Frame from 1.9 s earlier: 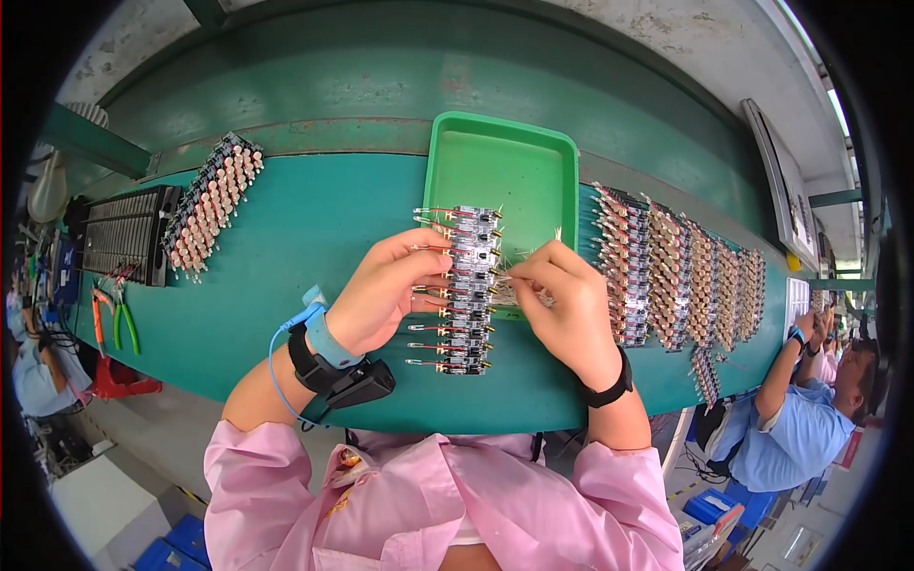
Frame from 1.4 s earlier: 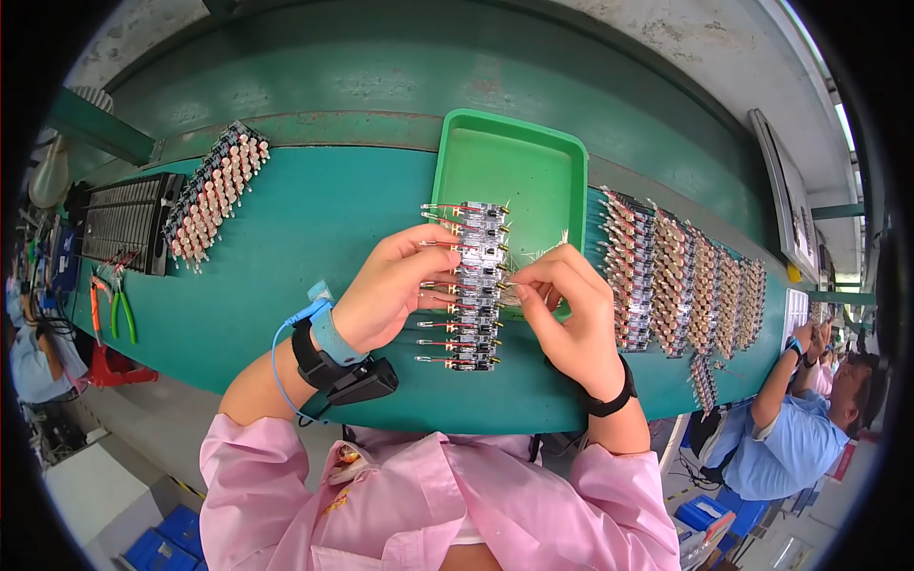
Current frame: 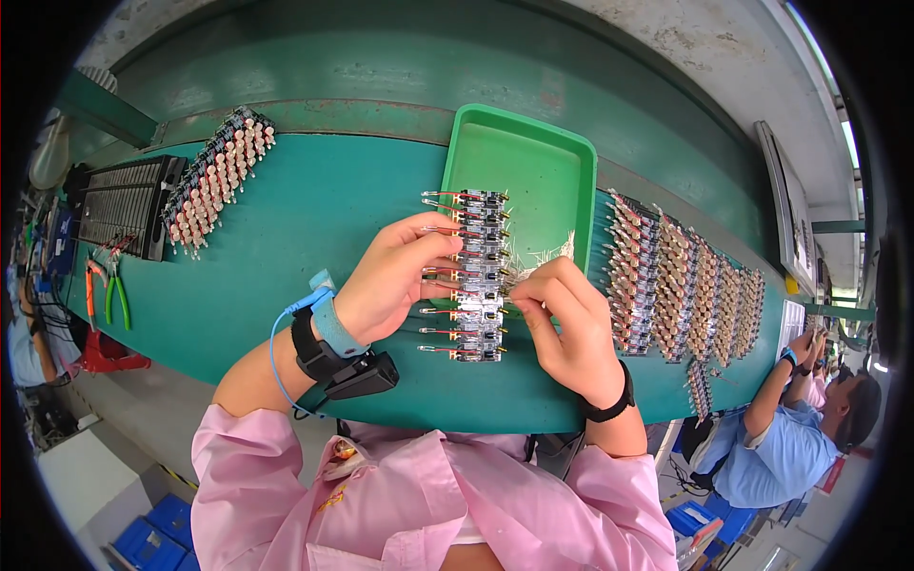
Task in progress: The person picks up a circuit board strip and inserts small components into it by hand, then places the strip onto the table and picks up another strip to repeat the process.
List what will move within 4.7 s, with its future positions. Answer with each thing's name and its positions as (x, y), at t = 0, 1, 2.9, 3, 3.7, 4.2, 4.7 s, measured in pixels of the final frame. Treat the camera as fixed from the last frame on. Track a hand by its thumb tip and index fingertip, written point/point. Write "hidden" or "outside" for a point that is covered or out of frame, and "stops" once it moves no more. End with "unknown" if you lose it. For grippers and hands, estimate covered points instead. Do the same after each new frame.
left hand: (456, 239)/(466, 235) (458, 239)/(464, 237) (449, 231)/(459, 230) (452, 230)/(459, 230) (454, 231)/(464, 230) (458, 237)/(471, 238) (444, 225)/(452, 225)
right hand: (524, 299)/(524, 294) (532, 299)/(530, 293) (525, 311)/(526, 309) (525, 311)/(525, 309) (523, 306)/(524, 301) (518, 312)/(520, 304) (518, 324)/(517, 311)

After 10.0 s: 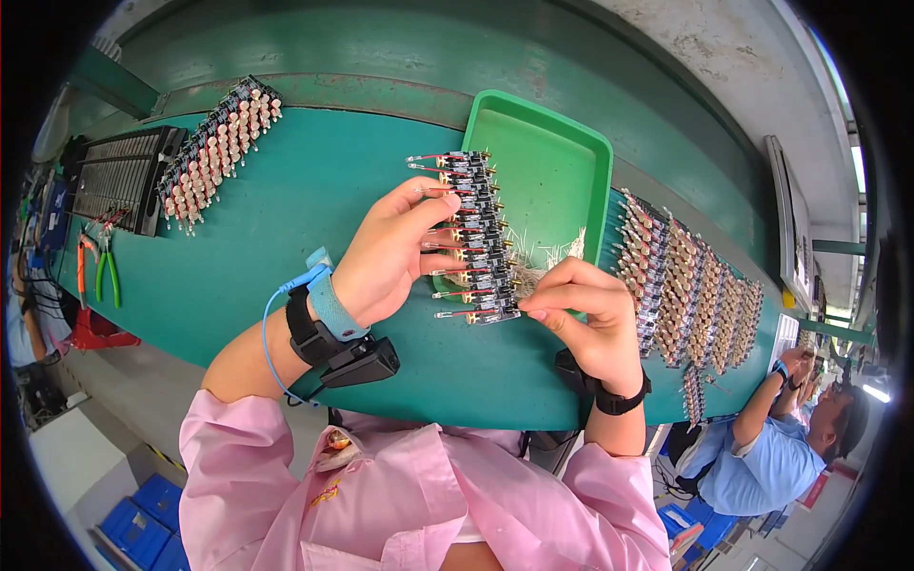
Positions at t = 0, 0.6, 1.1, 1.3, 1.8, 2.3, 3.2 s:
circuit board strip with red leads: (480, 237) (479, 232) (483, 237) (485, 237) (473, 221) (467, 218) (468, 197)
left hand: (454, 195)/(463, 198) (450, 194)/(458, 194) (455, 198)/(464, 198) (455, 200)/(464, 199) (443, 187)/(452, 186) (433, 185)/(443, 186) (425, 180)/(439, 162)
right hand: (533, 313)/(526, 304) (543, 302)/(536, 293) (536, 302)/(532, 293) (537, 300)/(533, 290) (554, 280)/(546, 265) (553, 280)/(549, 262) (521, 292)/(512, 283)

